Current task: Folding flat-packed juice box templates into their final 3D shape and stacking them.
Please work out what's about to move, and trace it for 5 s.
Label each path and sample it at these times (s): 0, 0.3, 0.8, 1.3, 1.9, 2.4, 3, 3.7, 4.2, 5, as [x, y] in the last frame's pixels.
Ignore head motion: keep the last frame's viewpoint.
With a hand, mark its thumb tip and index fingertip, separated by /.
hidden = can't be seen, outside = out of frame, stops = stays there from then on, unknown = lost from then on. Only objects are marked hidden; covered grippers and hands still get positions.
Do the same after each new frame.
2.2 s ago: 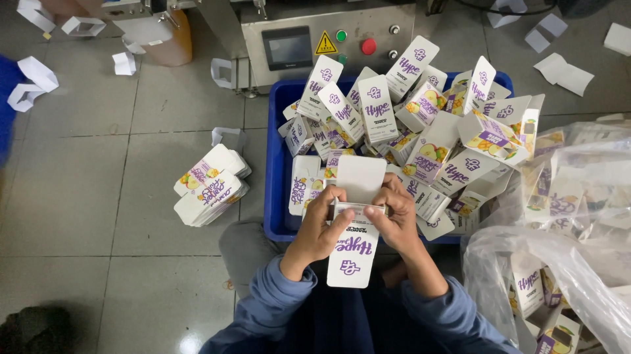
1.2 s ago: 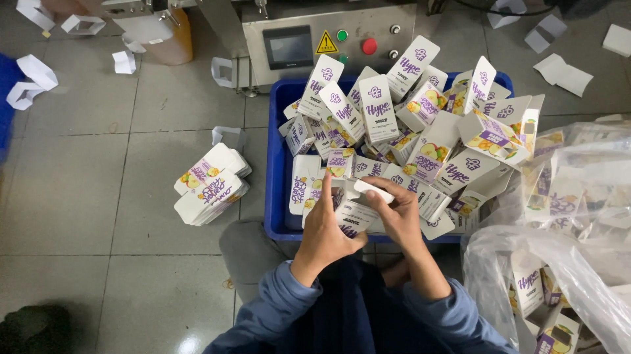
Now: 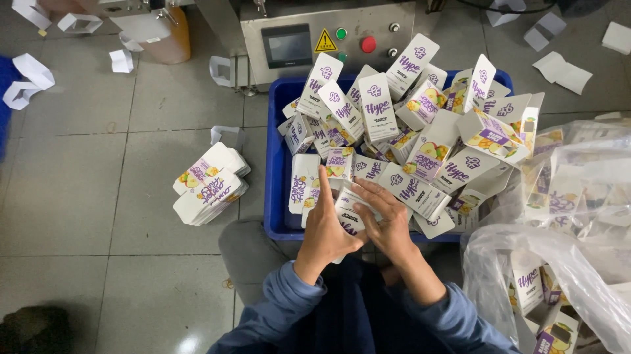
white and purple Hype juice carton: [352, 210] [356, 212] [346, 207] [385, 157] [358, 157] stops
white and purple Hype juice carton: [305, 182] [305, 182] [305, 182] [314, 184] [299, 170] [319, 209] [318, 184] [368, 185] [341, 189] [361, 224]
left hand: [374, 227]/[319, 159] [370, 226]/[317, 161] [339, 194]/[313, 178] [311, 191]/[289, 174] [298, 184]/[289, 178] [337, 215]/[334, 191] [338, 178]/[327, 183] [323, 198]/[330, 168] [354, 196]/[337, 165] [363, 219]/[350, 203]
right hand: [353, 203]/[350, 184] [352, 208]/[362, 186] [334, 226]/[353, 186] [380, 175]/[396, 155] [353, 198]/[355, 185] [341, 206]/[338, 205] [355, 200]/[360, 182] [362, 203]/[374, 176] [356, 208]/[371, 170] [374, 213]/[382, 206]

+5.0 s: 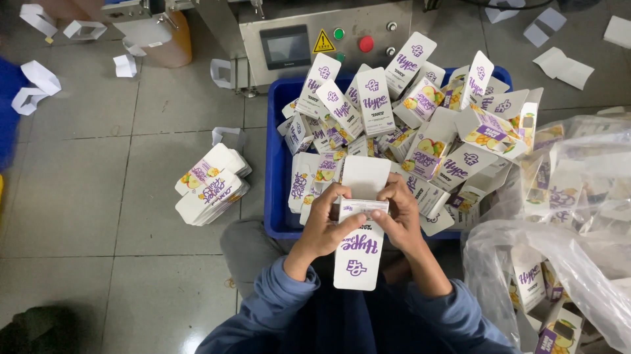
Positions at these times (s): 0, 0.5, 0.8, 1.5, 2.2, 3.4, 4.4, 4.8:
white and purple Hype juice carton: [361, 222] [357, 206] [358, 204] [359, 206] [354, 207] [350, 206] [342, 215] [391, 161]
left hand: [364, 218]/[351, 202] [379, 229]/[335, 170] [364, 226]/[342, 174] [364, 230]/[348, 177] [360, 230]/[340, 174] [358, 229]/[336, 172] [363, 225]/[332, 186] [316, 193]/[302, 175]
right hand: [374, 212]/[383, 205] [366, 199]/[375, 192] [367, 198]/[372, 193] [365, 188]/[363, 177] [372, 194]/[356, 176] [361, 201]/[365, 186] [346, 220]/[368, 185] [372, 180]/[404, 148]

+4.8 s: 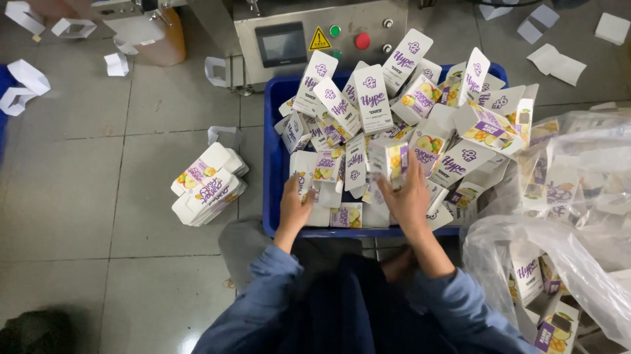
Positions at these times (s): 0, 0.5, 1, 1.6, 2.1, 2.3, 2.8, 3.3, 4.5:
white and purple Hype juice carton: [391, 159] [375, 154] stops
white and purple Hype juice carton: [304, 177] [304, 183] [314, 181] [325, 188] [331, 185] [336, 184] [346, 199] [338, 187] [365, 215]
left hand: [314, 192]/[300, 174] [313, 191]/[292, 178] [334, 186]/[323, 176] [352, 193]/[339, 176] [339, 183]/[332, 163] [338, 186]/[338, 168] [319, 189]/[337, 169] [361, 190]/[355, 175] [362, 215]/[353, 187]
right hand: [371, 178]/[403, 146] [358, 176]/[373, 149] [339, 190]/[345, 169] [364, 191]/[366, 176] [356, 199]/[371, 166] [360, 198]/[376, 165] [365, 206]/[364, 184] [364, 210]/[370, 179] [387, 211]/[379, 176]

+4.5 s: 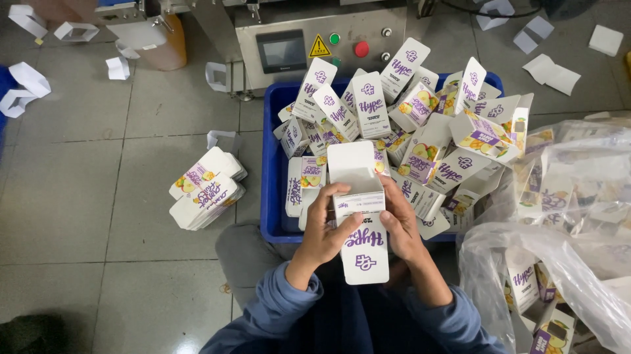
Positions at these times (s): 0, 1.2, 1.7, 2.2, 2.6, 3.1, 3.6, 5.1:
white and purple Hype juice carton: [360, 213] [355, 203] [358, 210] [353, 204] [351, 205] [350, 207] [343, 205] [403, 154]
left hand: [358, 217]/[350, 190] [364, 223]/[336, 174] [362, 232]/[347, 181] [364, 225]/[338, 173] [364, 229]/[336, 175] [359, 234]/[336, 178] [352, 231]/[326, 175] [303, 189]/[300, 174]
right hand: [384, 214]/[376, 179] [368, 209]/[369, 197] [368, 192]/[366, 179] [356, 199]/[352, 175] [347, 198]/[347, 176] [348, 200]/[344, 182] [358, 207]/[356, 194] [422, 204]/[416, 192]

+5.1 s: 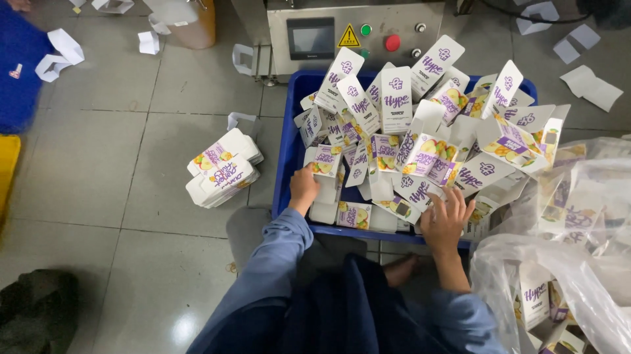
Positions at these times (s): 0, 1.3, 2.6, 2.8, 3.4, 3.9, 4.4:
white and purple Hype juice carton: [323, 162] [340, 91] [366, 97] stops
white and purple Hype juice carton: [323, 194] [323, 194] [323, 181] [323, 180] [320, 174] stops
left hand: [314, 180]/[313, 164] [342, 120]/[326, 104] [355, 163]/[356, 136] [332, 188]/[306, 171] [337, 194]/[295, 173] stops

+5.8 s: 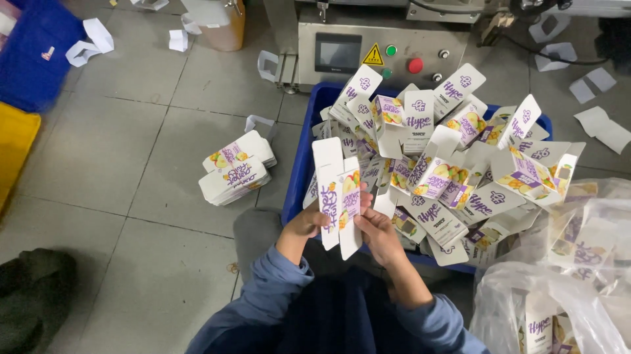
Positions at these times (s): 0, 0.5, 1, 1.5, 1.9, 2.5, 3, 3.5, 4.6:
white and purple Hype juice carton: [337, 198] [338, 182] [363, 200] [364, 179] [374, 197] [384, 212] [385, 215] [389, 186] [380, 196]
left hand: [335, 223]/[360, 181] [352, 187]/[342, 182] [353, 193]/[359, 178] [372, 189]/[360, 167] [368, 197]/[346, 156] [385, 222]/[376, 189] [381, 207]/[378, 201] [403, 223]/[366, 158] [386, 218]/[371, 166]
right hand: [353, 214]/[346, 211] [373, 209]/[385, 184] [375, 210]/[366, 191] [360, 218]/[357, 202] [387, 205]/[410, 166] [411, 218]/[416, 178] [403, 201]/[406, 202] [404, 181]/[434, 160] [401, 182]/[393, 165]

